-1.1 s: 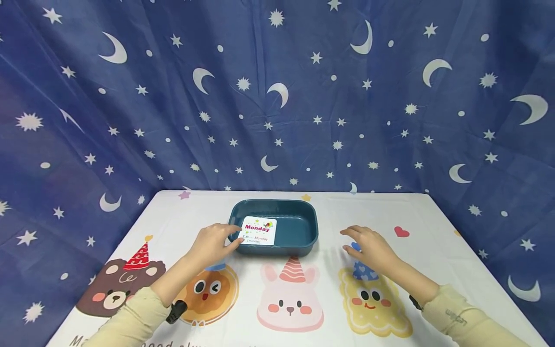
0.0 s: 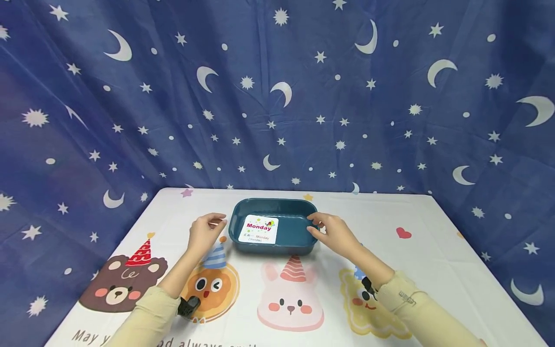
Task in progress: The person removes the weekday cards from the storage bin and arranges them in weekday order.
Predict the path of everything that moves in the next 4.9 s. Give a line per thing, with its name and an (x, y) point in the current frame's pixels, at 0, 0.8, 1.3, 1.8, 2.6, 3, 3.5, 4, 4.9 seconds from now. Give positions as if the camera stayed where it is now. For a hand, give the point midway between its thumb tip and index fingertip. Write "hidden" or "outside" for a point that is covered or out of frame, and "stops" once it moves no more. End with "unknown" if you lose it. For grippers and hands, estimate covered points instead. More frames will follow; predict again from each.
right hand: (306, 224) (283, 224) (278, 223) (273, 224) (274, 223) (274, 219) (275, 217) (275, 214) (266, 224)

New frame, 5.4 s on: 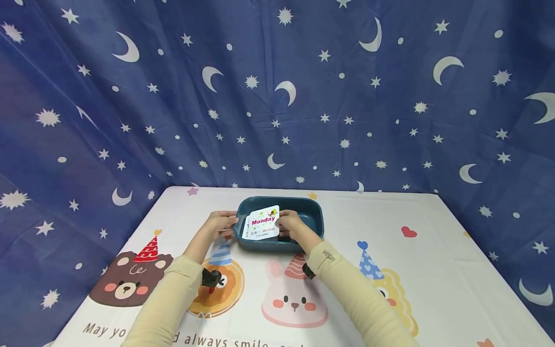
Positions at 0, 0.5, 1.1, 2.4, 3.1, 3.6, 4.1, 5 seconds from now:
white Monday card: (263, 223) (269, 220) (274, 216) (300, 214) (332, 214) (344, 215) (348, 215) (341, 214)
right hand: (275, 220) (281, 217) (287, 214) (315, 212) (346, 215) (358, 217) (359, 214) (354, 214)

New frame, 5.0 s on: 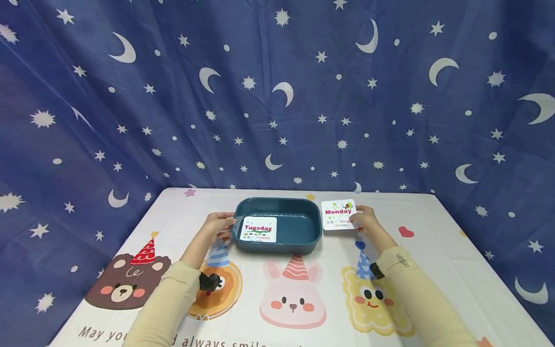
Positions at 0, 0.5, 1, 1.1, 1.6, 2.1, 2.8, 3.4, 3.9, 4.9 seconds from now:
right hand: (351, 215) (351, 219) (347, 219) (346, 220) (347, 222) (351, 222) (352, 219) (345, 214) (336, 214) (304, 217)

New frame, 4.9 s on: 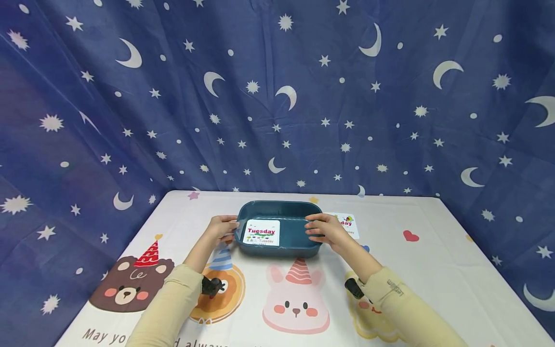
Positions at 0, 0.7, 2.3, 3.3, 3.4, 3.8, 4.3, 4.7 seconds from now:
right hand: (307, 220) (291, 224) (278, 227) (279, 226) (279, 226) (279, 226) (273, 227) (275, 230)

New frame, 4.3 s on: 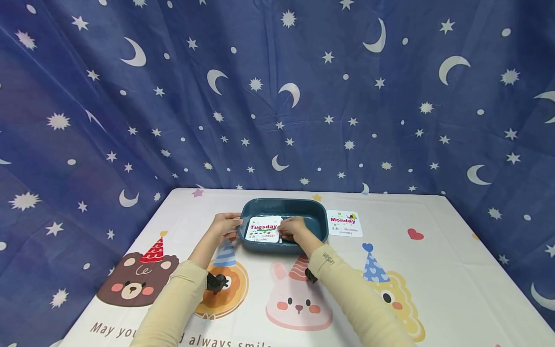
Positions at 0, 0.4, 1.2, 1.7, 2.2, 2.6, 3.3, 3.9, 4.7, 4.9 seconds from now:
white Tuesday card: (264, 229) (264, 229) (265, 228) (268, 227) (271, 223) (277, 221) (284, 220) (300, 222) (332, 229) (342, 228)
right hand: (276, 225) (279, 228) (280, 226) (282, 224) (285, 221) (291, 217) (298, 215) (316, 218) (349, 225) (358, 225)

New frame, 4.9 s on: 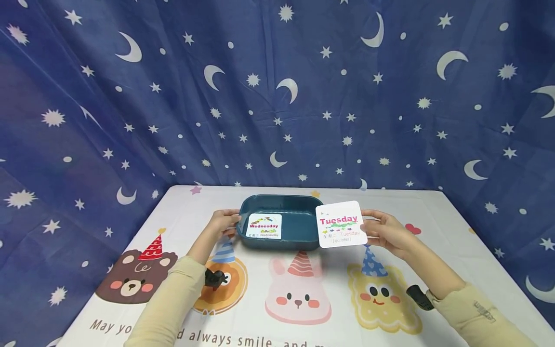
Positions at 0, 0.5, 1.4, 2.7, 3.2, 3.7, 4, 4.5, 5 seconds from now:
white Tuesday card: (341, 224) (373, 219) (388, 209) (379, 217) (379, 220) stops
right hand: (357, 220) (386, 217) (401, 209) (394, 217) (389, 221) (392, 223) (393, 224) (392, 224) (396, 222)

